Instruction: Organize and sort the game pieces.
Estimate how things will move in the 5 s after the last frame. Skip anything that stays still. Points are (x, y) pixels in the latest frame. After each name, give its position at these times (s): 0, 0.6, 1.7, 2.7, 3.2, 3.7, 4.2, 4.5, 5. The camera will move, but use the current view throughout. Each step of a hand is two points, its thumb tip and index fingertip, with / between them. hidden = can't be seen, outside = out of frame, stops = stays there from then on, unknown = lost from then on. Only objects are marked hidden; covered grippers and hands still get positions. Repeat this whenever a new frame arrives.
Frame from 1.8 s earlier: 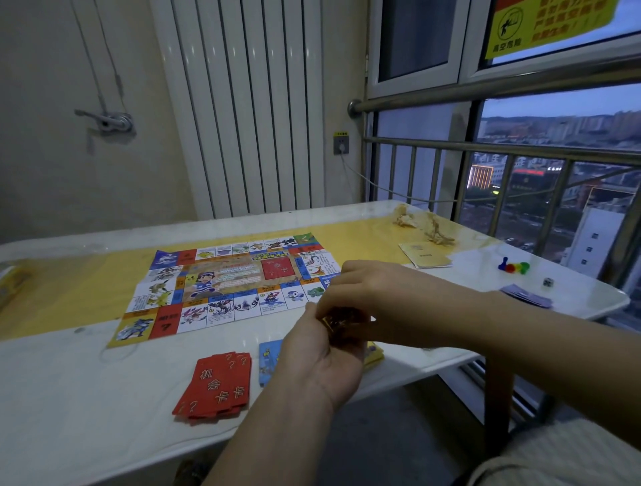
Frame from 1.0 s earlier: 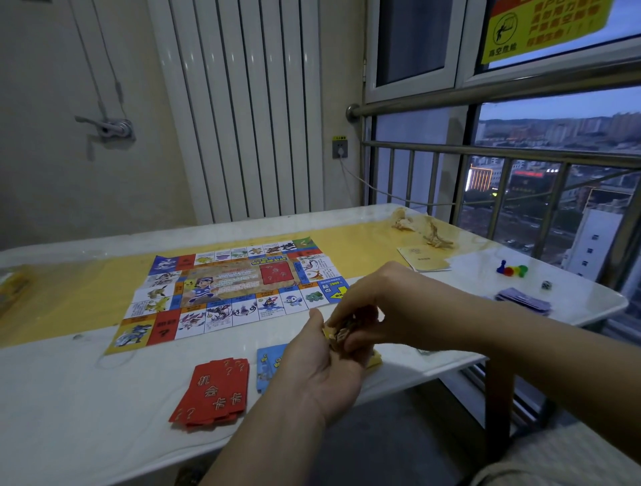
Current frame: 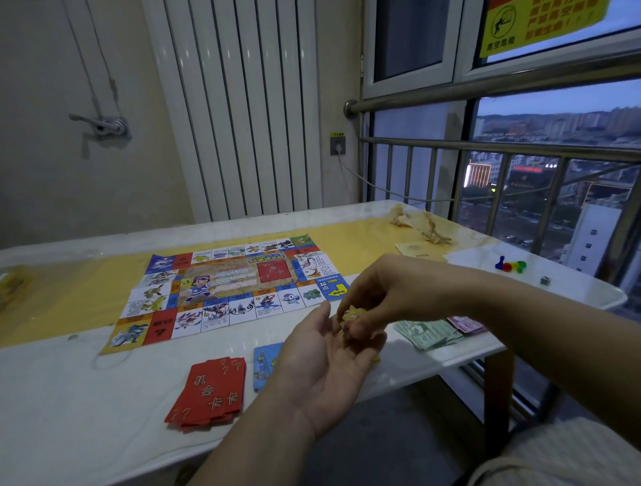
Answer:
bunch of colored star tokens: (352, 321) (357, 335) (407, 272) (421, 281) (406, 272) (385, 285) (391, 290) (387, 286) (398, 289)
red star token: hidden hidden (472, 269) (485, 274) (485, 274) hidden hidden hidden hidden
purple star token: hidden hidden hidden (438, 264) (449, 261) (430, 283) (428, 292) stops
purple star token: hidden hidden hidden hidden hidden (393, 279) (405, 277) (413, 276) (418, 284)
yellow star token: hidden hidden hidden hidden hidden hidden hidden (403, 273) (421, 277)
left hand: (332, 303)/(373, 305) (363, 316)/(388, 310) (420, 259)/(427, 262) (442, 272)/(442, 273) (417, 254)/(426, 264) (400, 280)/(407, 280) (407, 282)/(415, 284) (399, 282)/(411, 279) (416, 282)/(426, 280)
right hand: (345, 331)/(333, 316) (347, 321)/(351, 322) (466, 264)/(467, 269) (439, 251)/(435, 258) (445, 257)/(445, 259) (423, 276)/(413, 283) (402, 272)/(406, 276) (414, 265)/(414, 266) (409, 272)/(409, 273)

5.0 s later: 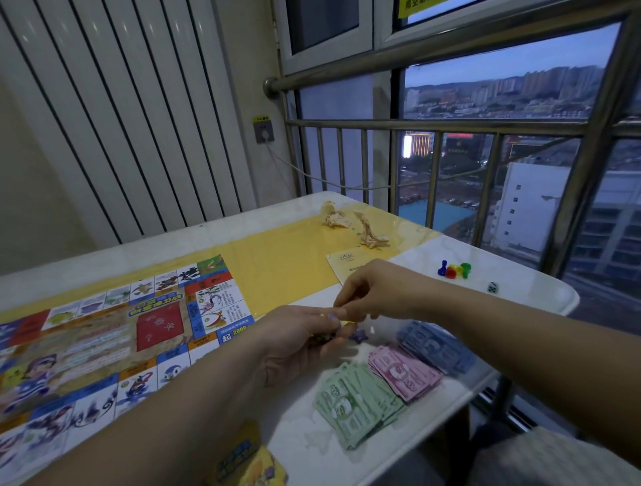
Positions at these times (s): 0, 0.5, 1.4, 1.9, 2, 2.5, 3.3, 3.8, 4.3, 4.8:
bunch of colored star tokens: (320, 339) (322, 332) (305, 342) (271, 346) (266, 345) (299, 333) (320, 321) (321, 330) (304, 338) (324, 331)
purple star token: (347, 324) (355, 334) (355, 334) (355, 334) (355, 334) (355, 334) (355, 334) (355, 334) hidden hidden
yellow star token: (346, 323) hidden hidden (387, 322) (387, 322) (387, 322) hidden hidden hidden hidden
green star token: hidden hidden (322, 323) (319, 323) (316, 344) (315, 356) stops
yellow star token: hidden hidden hidden hidden hidden (307, 316) (386, 317) (386, 320) (386, 320) hidden
purple star token: hidden hidden hidden hidden hidden hidden (334, 304) (332, 309) (355, 334) (355, 334)
yellow star token: hidden hidden hidden hidden hidden hidden hidden hidden (318, 313) (387, 316)
left hand: (341, 326)/(355, 320) (344, 316)/(348, 314) (324, 330)/(335, 326) (294, 327)/(302, 323) (287, 320)/(296, 320) (311, 326)/(326, 319) (332, 298)/(343, 303) (333, 325)/(346, 311) (323, 321)/(331, 313) (334, 328)/(350, 315)
right hand: (332, 313)/(333, 313) (370, 315)/(376, 314) (334, 300)/(330, 301) (310, 312)/(312, 314) (306, 331)/(305, 333) (308, 300)/(305, 304) (375, 305)/(374, 307) (331, 306)/(328, 300) (315, 305)/(322, 312) (377, 291)/(375, 292)

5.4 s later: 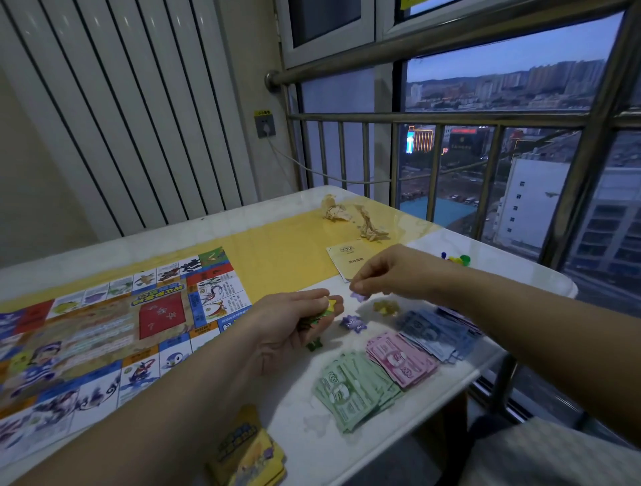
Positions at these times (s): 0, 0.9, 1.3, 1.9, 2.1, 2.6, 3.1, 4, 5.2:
bunch of colored star tokens: (314, 319) (316, 322) (311, 328) (275, 333) (277, 337) (269, 338) (293, 326) (345, 315) (313, 324)
purple star token: (359, 296) (352, 322) hidden hidden hidden hidden hidden hidden hidden
yellow star token: (330, 306) (382, 305) hidden hidden hidden hidden hidden hidden hidden
green star token: hidden (331, 305) (332, 299) (310, 343) (310, 343) (310, 343) hidden hidden hidden
green star token: hidden hidden hidden (294, 316) (295, 316) (308, 304) (315, 345) hidden hidden
yellow star token: hidden hidden hidden (278, 330) (279, 336) (290, 327) (300, 319) (386, 308) hidden
purple star token: hidden hidden hidden hidden hidden hidden hidden (355, 303) (353, 324)
left hand: (330, 308)/(338, 297) (328, 317)/(338, 304) (329, 317)/(336, 303) (287, 311)/(298, 314) (289, 327)/(301, 316) (288, 318)/(297, 315) (303, 328)/(313, 308) (349, 311)/(368, 299) (322, 325)/(338, 305)
right hand: (351, 287)/(348, 291) (373, 289)/(372, 291) (326, 303)/(326, 308) (298, 300)/(300, 309) (297, 295)/(293, 303) (297, 295)/(296, 301) (298, 317)/(296, 318) (357, 282)/(355, 284) (362, 281)/(359, 279)

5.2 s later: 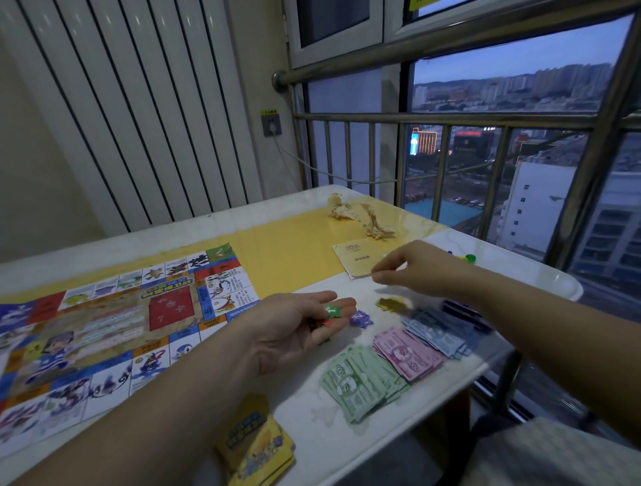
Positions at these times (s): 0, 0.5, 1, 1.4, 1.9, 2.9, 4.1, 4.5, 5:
bunch of colored star tokens: (320, 319) (293, 323) (292, 319) (316, 315) (322, 307) (315, 317) (326, 298) (337, 299) (335, 309)
green star token: (333, 312) (332, 293) (319, 335) hidden hidden hidden hidden hidden hidden
red star token: hidden (301, 319) (300, 314) (352, 278) (435, 284) hidden (430, 287) hidden hidden
green star token: hidden hidden hidden hidden (322, 308) (331, 297) (318, 337) hidden hidden
red star token: hidden hidden hidden hidden hidden (324, 311) (414, 259) (433, 287) (433, 287)
left hand: (329, 319)/(345, 301) (306, 296)/(320, 300) (294, 322)/(326, 303) (322, 309)/(348, 296) (332, 289)/(349, 284) (330, 292)/(351, 298) (328, 299)/(344, 280) (346, 294)/(355, 280) (345, 286)/(363, 296)
right hand: (369, 277)/(365, 276) (330, 285)/(328, 291) (296, 311)/(294, 301) (346, 274)/(348, 280) (428, 270)/(425, 272) (334, 289)/(333, 291) (409, 252)/(405, 251) (431, 256)/(426, 257) (344, 292)/(343, 292)

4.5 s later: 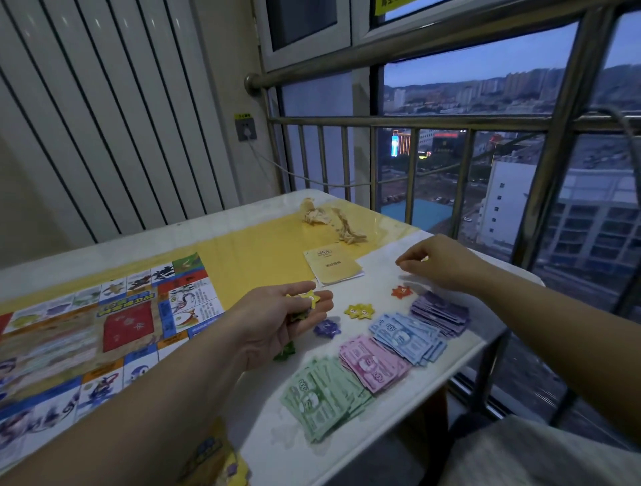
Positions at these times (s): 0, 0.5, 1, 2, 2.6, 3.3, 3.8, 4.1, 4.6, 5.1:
bunch of colored star tokens: (302, 309) (298, 320) (273, 329) (248, 333) (230, 324) (281, 320) (351, 284) (366, 282) (342, 285) (332, 292)
yellow star token: (311, 299) (306, 302) (341, 284) hidden hidden hidden hidden hidden hidden hidden
left hand: (311, 304)/(322, 288) (309, 295)/(327, 305) (281, 301)/(302, 299) (264, 314)/(280, 309) (247, 306)/(259, 300) (289, 313)/(308, 305) (354, 274)/(367, 286) (360, 291)/(380, 285) (344, 290)/(359, 283) (329, 290)/(342, 287)
right hand: (399, 261)/(395, 261) (307, 303)/(307, 302) (336, 285)/(345, 292) (247, 319)/(248, 302) (232, 319)/(226, 304) (277, 325)/(282, 312) (354, 275)/(352, 284) (365, 280)/(366, 285) (344, 281)/(338, 287) (332, 287)/(321, 291)

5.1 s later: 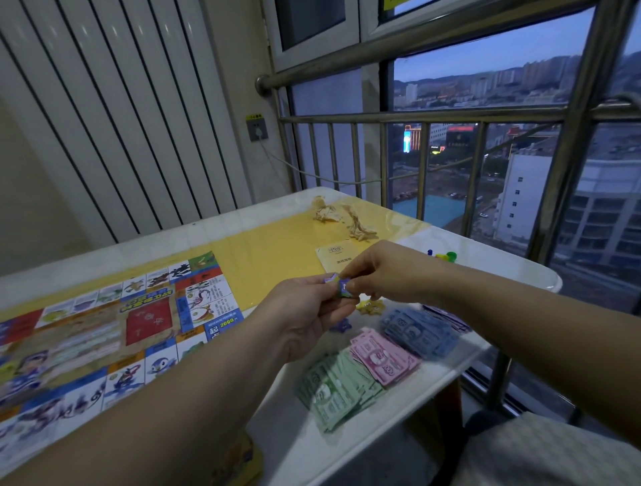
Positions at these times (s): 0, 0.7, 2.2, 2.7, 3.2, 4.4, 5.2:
bunch of colored star tokens: (343, 288) (271, 299) (290, 313) (312, 307) (332, 303) hidden hidden
purple star token: (345, 287) (337, 289) (331, 323) hidden hidden hidden hidden
green star token: hidden (282, 301) (294, 348) hidden hidden hidden hidden
yellow star token: hidden hidden (303, 301) (379, 277) (366, 307) hidden hidden
purple star token: hidden hidden (290, 312) (315, 305) (336, 294) (336, 321) hidden
purple star token: hidden hidden hidden hidden hidden (335, 295) (338, 319)
red star token: hidden hidden hidden hidden hidden (288, 305) (398, 260)
left hand: (339, 285)/(352, 283) (279, 297)/(286, 290) (295, 303)/(311, 299) (311, 307)/(324, 291) (334, 296)/(341, 287) (288, 305)/(301, 291) (333, 277)/(338, 266)
right hand: (343, 283)/(332, 286) (339, 285)/(332, 286) (297, 304)/(299, 305) (377, 270)/(372, 268) (337, 287)/(334, 284) (330, 289)/(329, 284) (391, 250)/(389, 253)

